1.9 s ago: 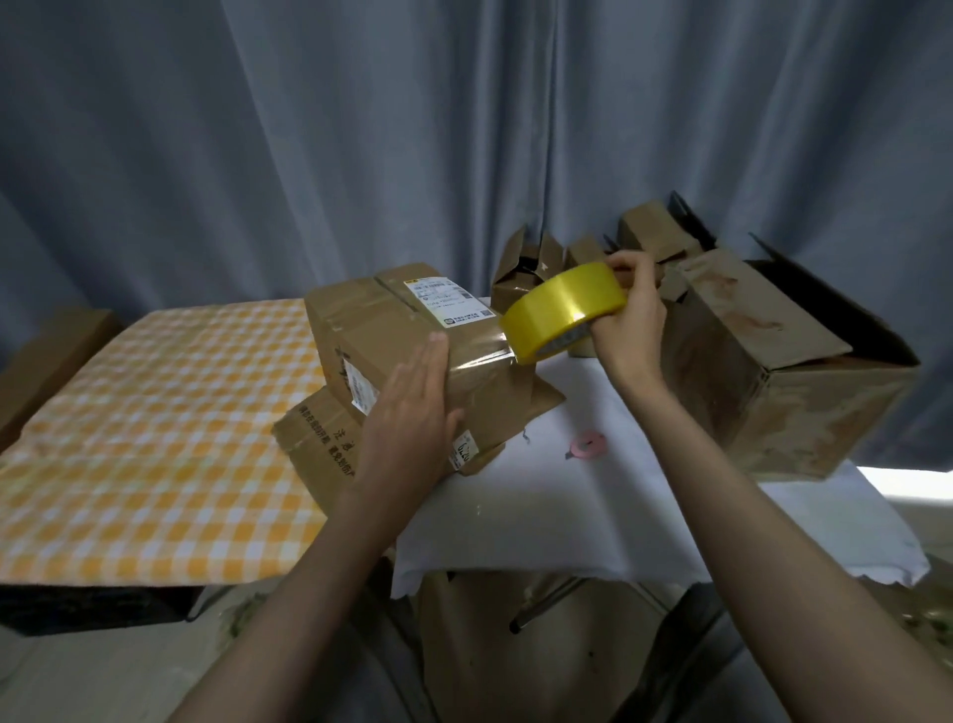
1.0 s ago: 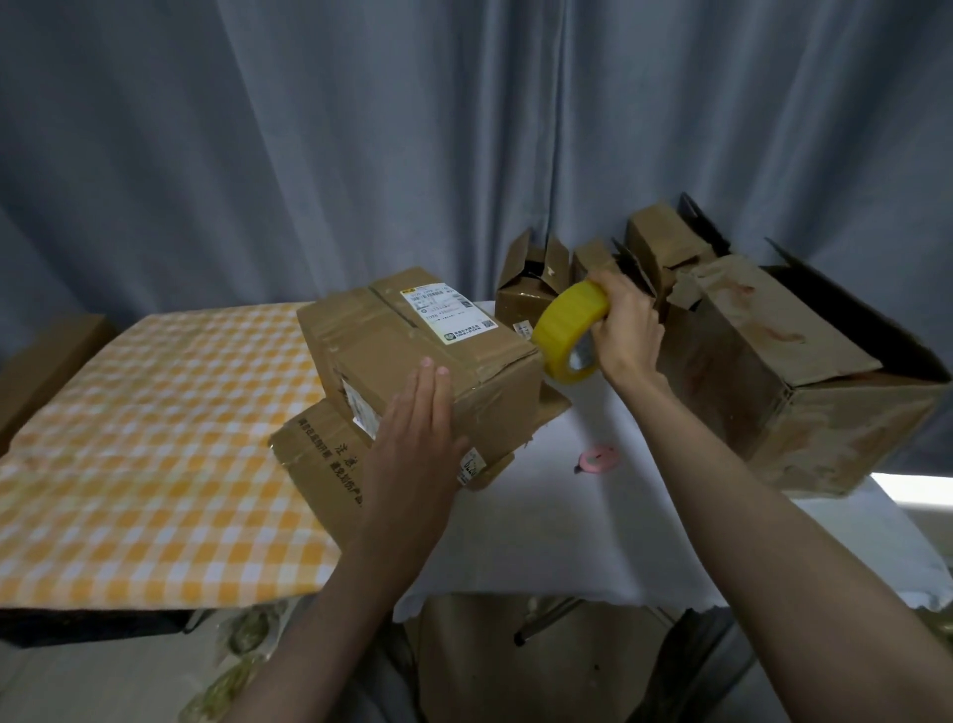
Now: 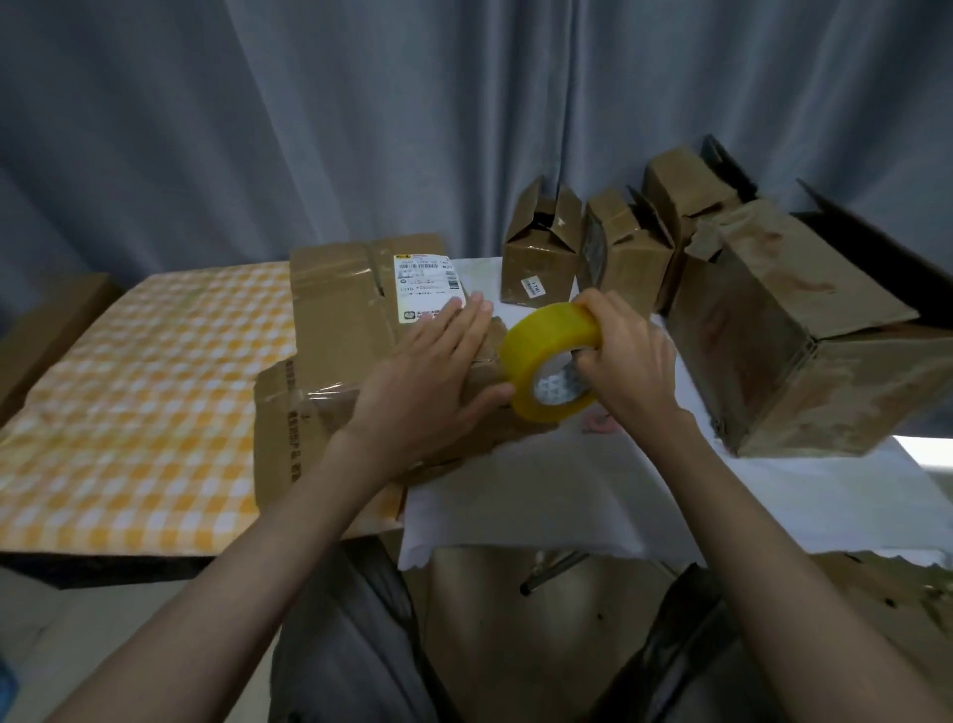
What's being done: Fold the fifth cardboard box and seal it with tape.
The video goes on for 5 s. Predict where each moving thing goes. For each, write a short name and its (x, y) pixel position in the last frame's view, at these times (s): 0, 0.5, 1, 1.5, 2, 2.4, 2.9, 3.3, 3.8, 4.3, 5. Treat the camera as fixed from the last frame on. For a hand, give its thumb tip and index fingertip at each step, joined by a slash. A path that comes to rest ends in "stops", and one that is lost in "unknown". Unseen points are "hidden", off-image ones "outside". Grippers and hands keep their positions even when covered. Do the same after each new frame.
cardboard box with white shipping labels: (380, 350) (386, 349) (384, 353) (397, 361) (402, 358) (400, 358) (399, 352) (392, 355) (383, 360) stops
yellow packing tape roll: (551, 362) (558, 380) (554, 384) (554, 384) (554, 384) (554, 384) (562, 375) (581, 389) (566, 396) (539, 393) (542, 403)
small pink box cutter: (599, 422) (597, 422) (595, 422) (612, 357) (544, 360) (610, 426) (602, 435) stops
left hand: (511, 382)/(484, 302) (494, 369)/(485, 311) (497, 368)/(485, 313) (526, 355)/(510, 342) (529, 334)/(509, 328) (539, 346)/(511, 331) (534, 339)/(518, 343) (528, 332)/(524, 359) (497, 379)/(506, 340) (392, 383)/(397, 333) (500, 349)/(462, 308)
right hand: (587, 354)/(576, 312) (592, 356)/(571, 321) (589, 429)/(586, 415) (597, 355)/(595, 343) (535, 351)/(537, 350) (600, 443)/(611, 429) (581, 374)/(570, 342) (572, 378)/(581, 358) (544, 388)/(577, 382) (527, 415)/(564, 384) (534, 418)/(573, 396)

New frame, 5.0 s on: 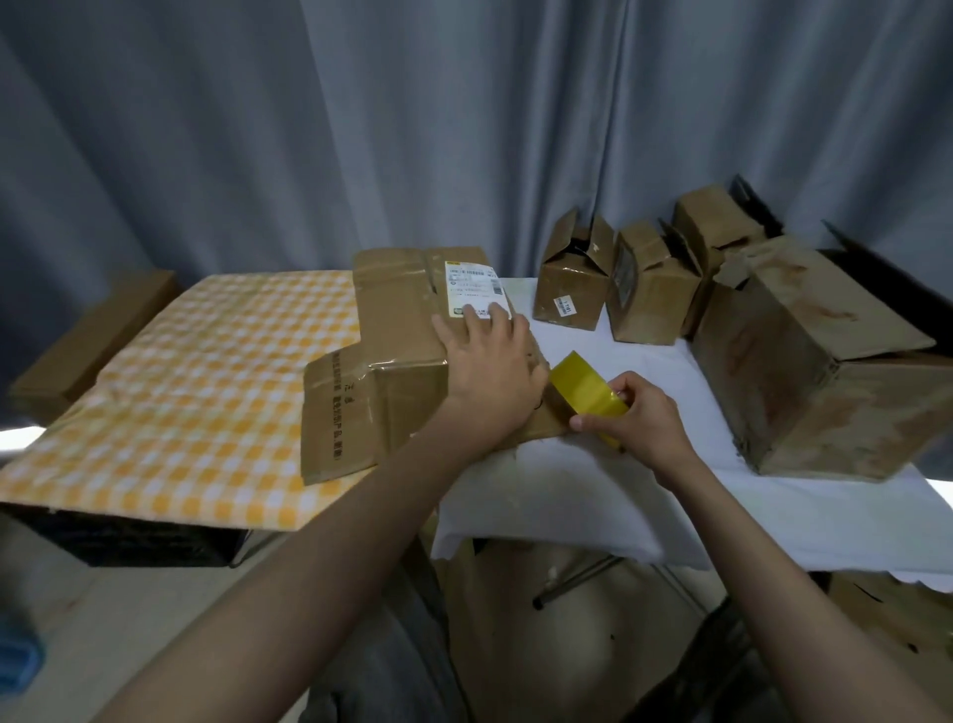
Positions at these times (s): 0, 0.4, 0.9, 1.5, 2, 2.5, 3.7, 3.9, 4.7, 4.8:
cardboard box with white shipping labels: (432, 355) (437, 345) (429, 331) (419, 356) (413, 368) (390, 366) stops
yellow packing tape roll: (588, 395) (584, 342) (549, 311) (638, 321) (552, 307) (613, 324) (622, 335) stops
left hand: (542, 354)/(508, 316) (392, 323)/(342, 310) (330, 274)/(341, 279) (475, 371)/(461, 279) (385, 411)/(438, 304) (583, 359)/(577, 269) (612, 361)/(612, 333) (612, 357)/(609, 335) (611, 357)/(606, 345) (611, 354)/(607, 344)
right hand: (568, 421)/(605, 403) (555, 350)/(583, 345) (523, 331)/(534, 298) (600, 331)/(626, 308) (528, 323)/(539, 294) (571, 381)/(592, 350) (570, 389)/(598, 357) (565, 392)/(599, 356) (561, 394)/(596, 368) (563, 392)/(597, 366)

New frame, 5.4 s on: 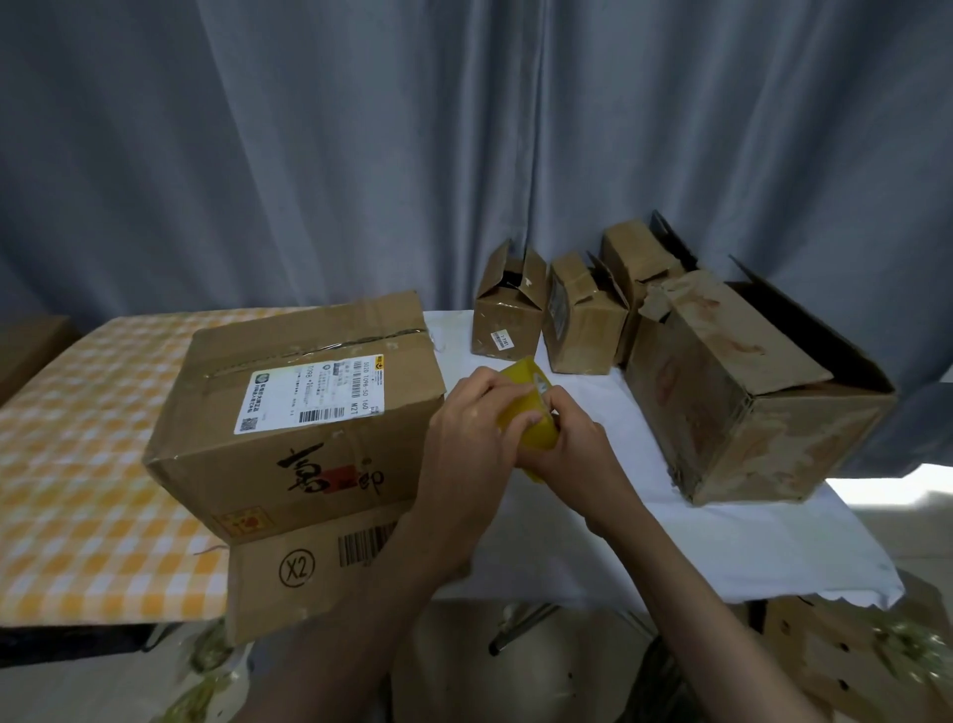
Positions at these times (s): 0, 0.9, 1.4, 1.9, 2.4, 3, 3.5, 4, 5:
yellow packing tape roll: (529, 410) (539, 398) (538, 405) (535, 418) (528, 439) (527, 429) (526, 407) (515, 415) (519, 414)
left hand: (530, 403)/(528, 386) (541, 402)/(547, 384) (544, 403)/(542, 372) (508, 393)/(519, 402) (511, 404)/(516, 382) (520, 426)/(508, 398) (516, 385)/(500, 371) (507, 389)/(496, 366) (505, 379)/(498, 370)
right hand: (497, 440)/(525, 411) (504, 421)/(524, 389) (506, 436)/(534, 399) (502, 466)/(531, 406) (512, 474)/(524, 430) (507, 468)/(521, 430) (509, 452)/(525, 402) (498, 453)/(512, 404) (497, 447)/(515, 403)

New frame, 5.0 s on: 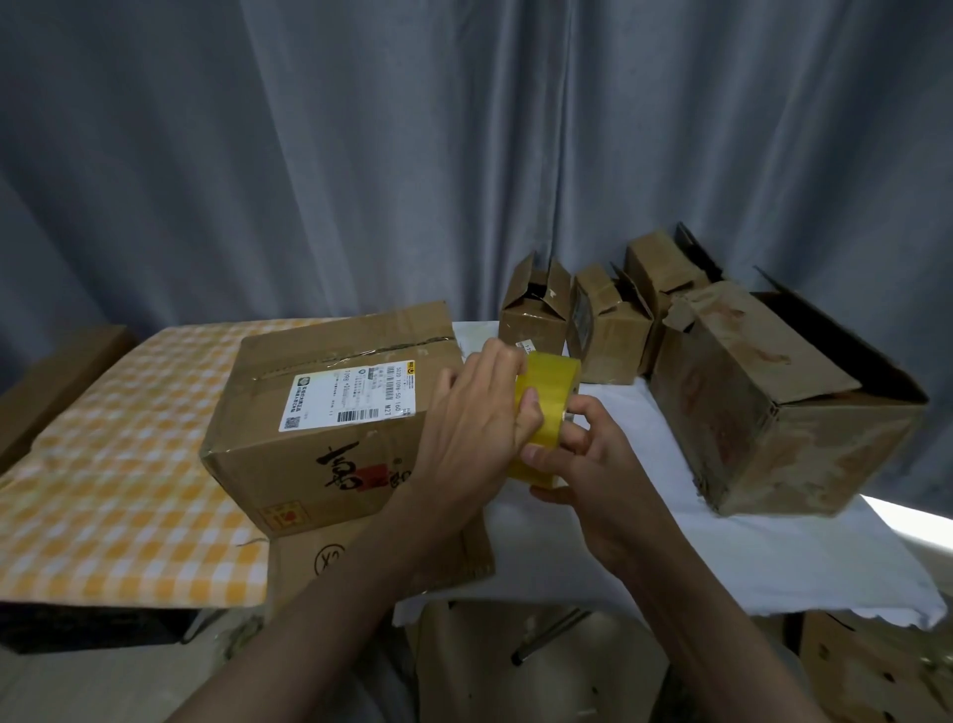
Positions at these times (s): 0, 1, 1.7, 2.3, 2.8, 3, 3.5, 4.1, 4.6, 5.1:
cardboard box with white shipping labels: (335, 428) (335, 428) (335, 428) (335, 428) (335, 428) (335, 428) (335, 428) (374, 440) (362, 454) (355, 461)
yellow packing tape roll: (543, 417) (563, 428) (554, 427) (554, 481) (485, 465) (490, 468) (500, 485) (503, 501) (499, 513) (503, 509)
small pink box cutter: hidden hidden hidden hidden (602, 476) (602, 476) (602, 476) (602, 476) (601, 481) (487, 433)
left hand: (530, 383)/(523, 375) (531, 393)/(526, 398) (542, 404)/(520, 401) (452, 267)/(442, 275) (438, 296)/(425, 293) (441, 306)/(429, 302) (457, 321)/(460, 328) (496, 443)/(472, 351) (497, 463)/(471, 357) (499, 473)/(471, 364)
right hand: (521, 448)/(539, 407) (534, 471)/(564, 417) (528, 442)/(542, 422) (558, 421)/(552, 432) (468, 416)/(473, 430) (473, 419)/(477, 432) (482, 446)/(482, 455) (505, 445)/(487, 472) (597, 483)/(600, 474) (495, 432)/(481, 423)

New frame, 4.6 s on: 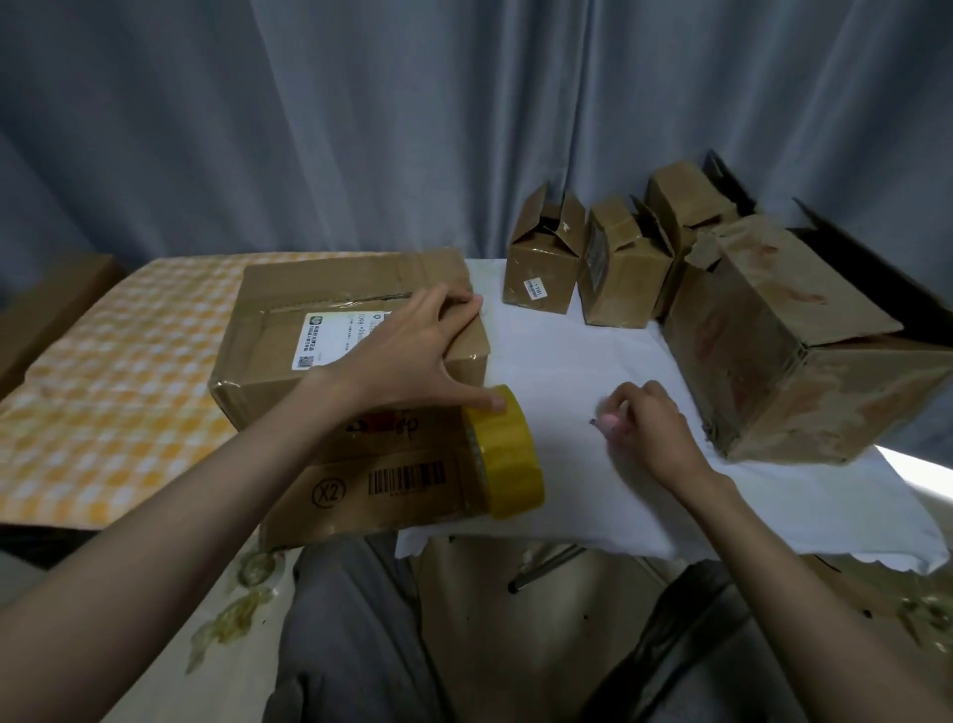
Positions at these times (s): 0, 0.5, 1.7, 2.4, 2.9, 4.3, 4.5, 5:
cardboard box with white shipping labels: (354, 376) (349, 382) (353, 369) (352, 364) (348, 363) (317, 344) (286, 203) (321, 240)
yellow packing tape roll: (503, 452) (507, 448) (581, 384) (606, 365) stops
small pink box cutter: (609, 423) (494, 368) (563, 411) stops
left hand: (503, 401)/(477, 290) (505, 411)/(478, 297) (489, 357)/(476, 302) (488, 360)/(477, 296) (472, 294)/(474, 305) (270, 251)/(267, 288) (197, 101)/(216, 163) (307, 334)/(255, 305)
right hand: (604, 426)/(608, 417) (502, 368)/(487, 359) (572, 366)/(574, 341) (522, 319)/(515, 320) (464, 324)/(482, 325) (436, 256)/(436, 280) (466, 145)/(456, 158) (468, 305)/(467, 279)

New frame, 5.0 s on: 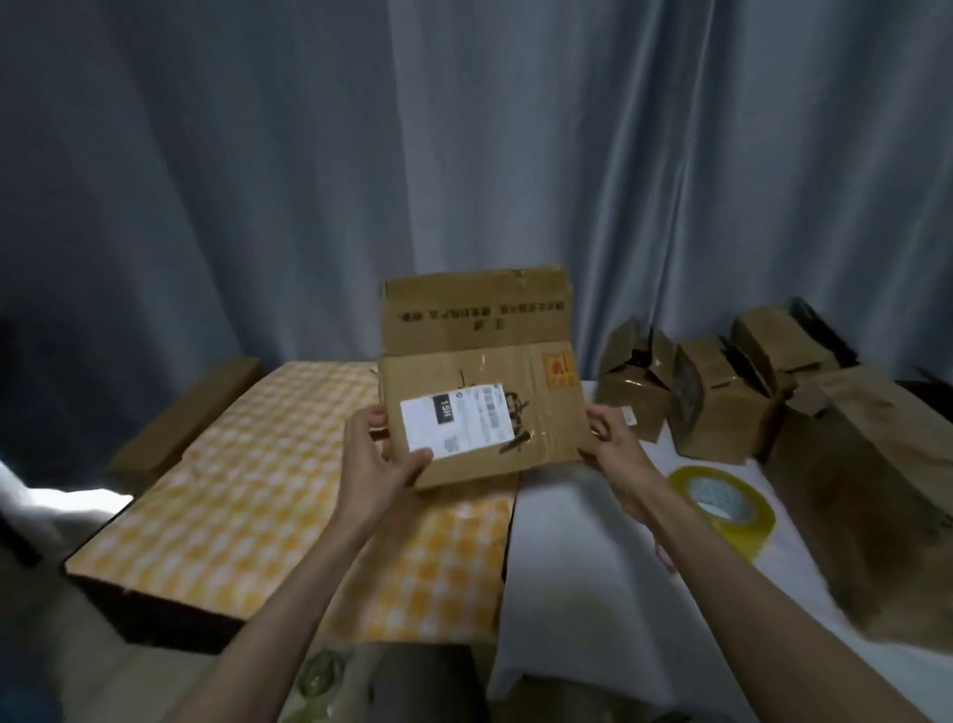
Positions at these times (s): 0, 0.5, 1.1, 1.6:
cardboard box with white shipping labels: (481, 391) (496, 454) (508, 458) (518, 403)
left hand: (430, 452)/(391, 423) (403, 390)/(382, 381) (479, 482)/(455, 423) (507, 421)/(480, 356)
right hand: (571, 435)/(570, 411) (576, 455)/(612, 429) (525, 469)/(584, 420) (562, 412)/(565, 359)

